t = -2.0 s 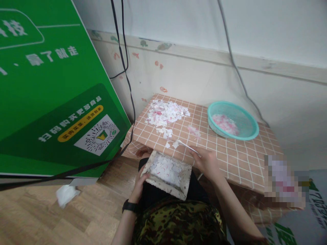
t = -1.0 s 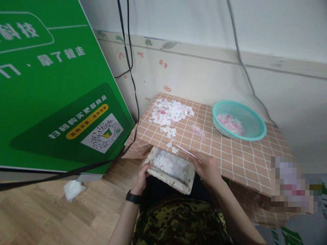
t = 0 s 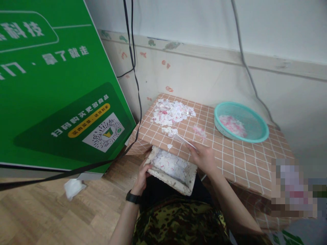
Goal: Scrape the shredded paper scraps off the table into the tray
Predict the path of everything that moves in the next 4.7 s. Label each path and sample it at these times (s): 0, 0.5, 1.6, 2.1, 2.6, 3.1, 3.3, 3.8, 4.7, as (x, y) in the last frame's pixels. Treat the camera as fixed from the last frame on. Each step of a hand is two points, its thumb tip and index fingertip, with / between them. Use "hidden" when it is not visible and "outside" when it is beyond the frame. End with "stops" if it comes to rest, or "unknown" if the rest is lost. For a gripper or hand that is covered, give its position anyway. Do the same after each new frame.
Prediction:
white scraper card: (184, 141) (183, 141) (181, 140) (181, 141) (185, 144) (182, 146) (183, 146) (179, 148) (180, 146)
right hand: (189, 146)/(186, 144) (188, 146)/(184, 145) (186, 142)/(186, 147) (187, 142)/(187, 148) (190, 146)/(190, 152) (187, 149)/(186, 151) (187, 149)/(187, 152) (183, 153)/(179, 149) (185, 149)/(185, 153)

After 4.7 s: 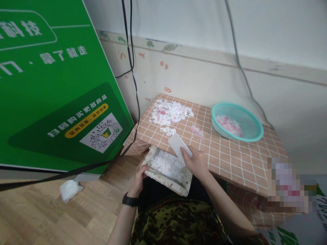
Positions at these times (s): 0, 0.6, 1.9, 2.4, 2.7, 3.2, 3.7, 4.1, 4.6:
square speckled white tray: (168, 170) (173, 175) stops
white scraper card: (178, 146) (201, 140) (211, 127) (204, 128) (199, 125) (192, 129) (178, 124) (183, 126) (179, 124)
left hand: (149, 166)/(150, 160) (153, 168)/(155, 163) stops
right hand: (184, 148)/(183, 152) (204, 140)/(204, 145) (213, 132)/(211, 132) (209, 131)/(206, 131) (205, 128)/(200, 126) (199, 128)/(196, 130) (184, 122)/(182, 125) (188, 123)/(186, 126) (184, 122)/(186, 126)

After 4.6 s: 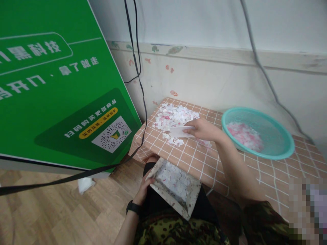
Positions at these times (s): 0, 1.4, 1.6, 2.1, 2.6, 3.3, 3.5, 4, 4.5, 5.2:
white scraper card: (181, 132) (189, 137) (189, 135) (190, 138) (197, 148) (195, 156) (197, 160) (195, 166) (192, 164) (184, 148)
right hand: (187, 130)/(188, 135) (193, 133)/(189, 135) (193, 134)/(191, 136) (193, 138)/(197, 141) (202, 151)/(197, 149) (198, 159)/(192, 158) (201, 164)/(195, 162) (201, 171)/(195, 170) (197, 168)/(190, 167) (189, 151)/(183, 149)

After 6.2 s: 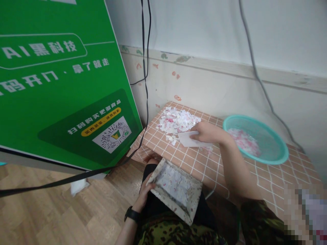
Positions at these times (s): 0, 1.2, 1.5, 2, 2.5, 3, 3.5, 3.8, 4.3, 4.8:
white scraper card: (189, 139) (193, 136) (194, 137) (196, 138) (200, 141) (196, 146) (191, 147) (187, 147) (185, 148) (184, 143)
right hand: (194, 136)/(194, 139) (197, 133)/(197, 138) (198, 134)/(199, 138) (202, 137)/(202, 142) (205, 142)/(209, 148) (203, 147)/(200, 147) (196, 150)/(193, 150) (191, 151)/(188, 151) (189, 150)/(187, 153) (188, 144)/(190, 149)

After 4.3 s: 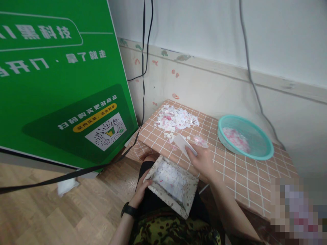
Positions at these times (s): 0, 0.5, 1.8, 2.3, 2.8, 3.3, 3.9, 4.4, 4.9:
white scraper card: (183, 145) (183, 140) (178, 137) (177, 136) (179, 137) (186, 137) (190, 142) (196, 156) (199, 151)
right hand: (187, 147)/(185, 150) (187, 141)/(188, 146) (183, 136)/(184, 139) (182, 135)/(182, 138) (184, 136)/(183, 139) (190, 136)/(188, 138) (196, 143)/(193, 143) (201, 158)/(196, 158) (204, 154)/(201, 153)

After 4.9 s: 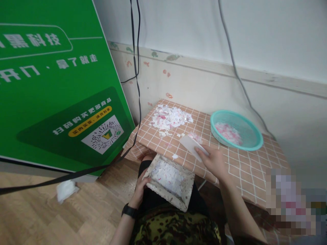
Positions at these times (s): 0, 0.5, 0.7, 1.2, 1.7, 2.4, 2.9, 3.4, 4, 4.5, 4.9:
white scraper card: (192, 146) (189, 137) (191, 137) (185, 135) (188, 151) (185, 162) (185, 158) (165, 156) (155, 143) (175, 145) (190, 138)
right hand: (197, 148)/(194, 149) (193, 138)/(192, 141) (194, 139)/(193, 141) (190, 138)/(187, 137) (193, 153)/(188, 152) (189, 165)/(183, 164) (190, 164)/(184, 159) (170, 162)/(163, 152) (158, 153)/(154, 144) (179, 155)/(176, 145) (193, 142)/(191, 136)

